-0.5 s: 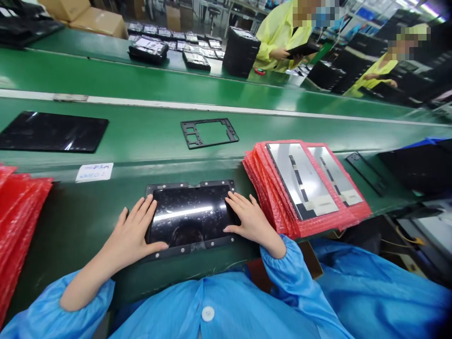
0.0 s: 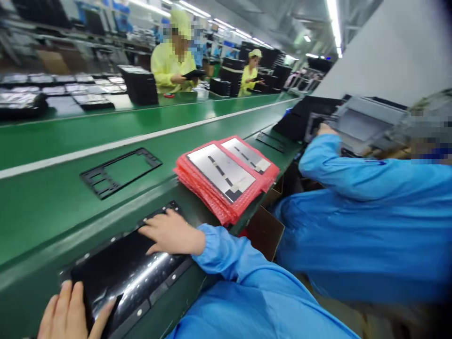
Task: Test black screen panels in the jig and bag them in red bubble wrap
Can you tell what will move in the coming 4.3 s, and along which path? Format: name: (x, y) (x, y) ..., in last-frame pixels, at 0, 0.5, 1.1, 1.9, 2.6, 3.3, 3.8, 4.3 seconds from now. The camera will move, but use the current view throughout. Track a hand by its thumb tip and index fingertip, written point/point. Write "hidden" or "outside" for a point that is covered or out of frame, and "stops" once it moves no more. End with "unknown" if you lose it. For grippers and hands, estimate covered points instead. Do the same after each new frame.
black screen panel: (108, 281) (122, 281) (36, 322) hidden hidden outside (27, 241) (46, 210)
black plastic frame: (121, 172) (121, 172) (121, 172) (121, 172) (121, 172) (55, 203) outside hidden

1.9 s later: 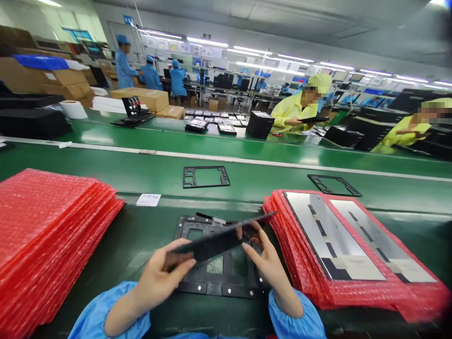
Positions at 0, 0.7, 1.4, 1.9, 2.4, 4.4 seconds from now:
black screen panel: (219, 241) (222, 221) (232, 218) (230, 197) (242, 188) (242, 188)
black plastic frame: (206, 176) (206, 176) (193, 178) (166, 194) hidden (214, 251)
left hand: (191, 259)/(196, 252) (199, 204)/(199, 199) (178, 170)/(174, 170) (139, 196)/(145, 192) unknown
right hand: (245, 242)/(247, 225) (250, 234)/(247, 219) (252, 230)/(250, 221) (248, 213)/(251, 213) (257, 192)/(262, 188) (351, 246)/(370, 261)

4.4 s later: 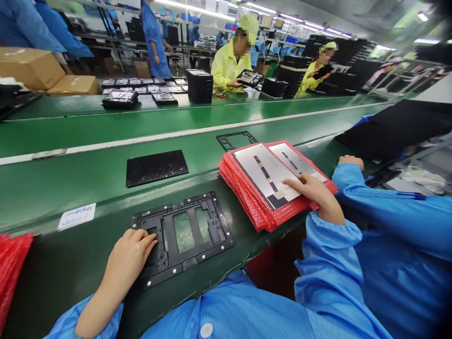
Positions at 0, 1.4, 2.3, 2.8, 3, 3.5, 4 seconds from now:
black screen panel: (270, 174) (179, 229) (185, 232) (185, 232) (185, 231) (184, 233) (180, 236)
left hand: (156, 240)/(156, 237) (130, 228)/(134, 216) (144, 237)/(142, 228) (144, 238)/(143, 228) (144, 238)/(143, 228) (146, 241)/(145, 232) (141, 242)/(142, 230)
right hand: (284, 179)/(295, 185) (206, 222)/(215, 203) (208, 228)/(218, 208) (208, 227)/(218, 208) (208, 227)/(218, 208) (208, 227)/(216, 209) (209, 227)/(207, 210)

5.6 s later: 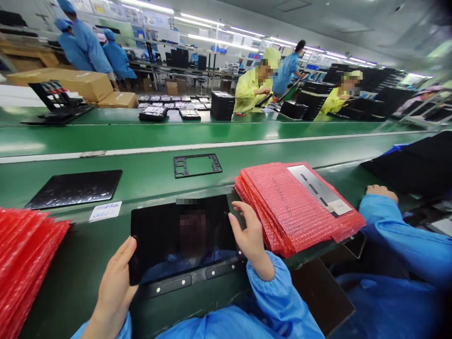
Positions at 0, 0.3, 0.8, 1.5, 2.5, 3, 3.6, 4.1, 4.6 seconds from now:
black screen panel: (184, 238) (177, 235) (172, 236) (200, 199) (201, 193) (200, 174) (205, 175) stops
black plastic frame: (197, 165) (197, 165) (197, 165) (197, 165) (155, 180) (166, 203) (182, 240) (192, 244) (192, 248)
left hand: (138, 239)/(140, 230) (131, 243)/(134, 231) (151, 251)/(149, 241) (180, 205)/(178, 202) (131, 169)/(137, 178) unknown
right hand: (230, 216)/(231, 205) (222, 249)/(215, 231) (223, 232)/(216, 218) (227, 215)/(223, 205) (228, 206)/(226, 206) (216, 174)/(214, 174) (275, 230)/(291, 210) (300, 223)/(297, 214) (287, 212)/(292, 192)

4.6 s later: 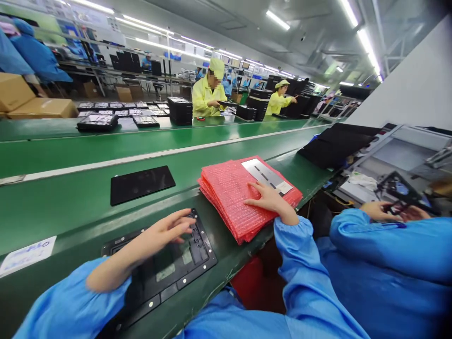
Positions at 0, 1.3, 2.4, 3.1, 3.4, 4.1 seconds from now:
red bubble wrap bag: (242, 191) hidden outside stops
black screen panel: (267, 176) (181, 213) (160, 319) (170, 248) (172, 252) (173, 250)
right hand: (245, 202)/(247, 184) (201, 221)/(197, 207) (182, 270)/(163, 276) (190, 242)/(199, 218) (187, 247)/(198, 223) (189, 250)/(202, 225)

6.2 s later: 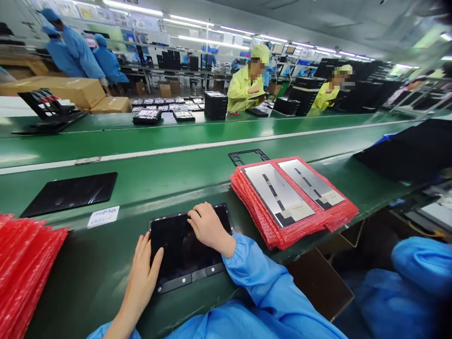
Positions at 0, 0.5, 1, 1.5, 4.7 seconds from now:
black screen panel: (189, 243) (181, 237) (179, 233) (176, 232) (119, 186)
black screen panel: (278, 194) (278, 194) (278, 194) (278, 194) (186, 218)
black plastic frame: (249, 157) (249, 157) (249, 157) (249, 157) (200, 168)
left hand: (160, 251)/(153, 234) (137, 242)/(138, 234) (130, 245)/(131, 231) (152, 256)/(156, 242) (190, 166)/(184, 162)
right hand: (190, 220)/(189, 218) (226, 219)/(227, 206) (224, 241)/(216, 228) (231, 234)/(227, 219) (226, 212)/(220, 207)

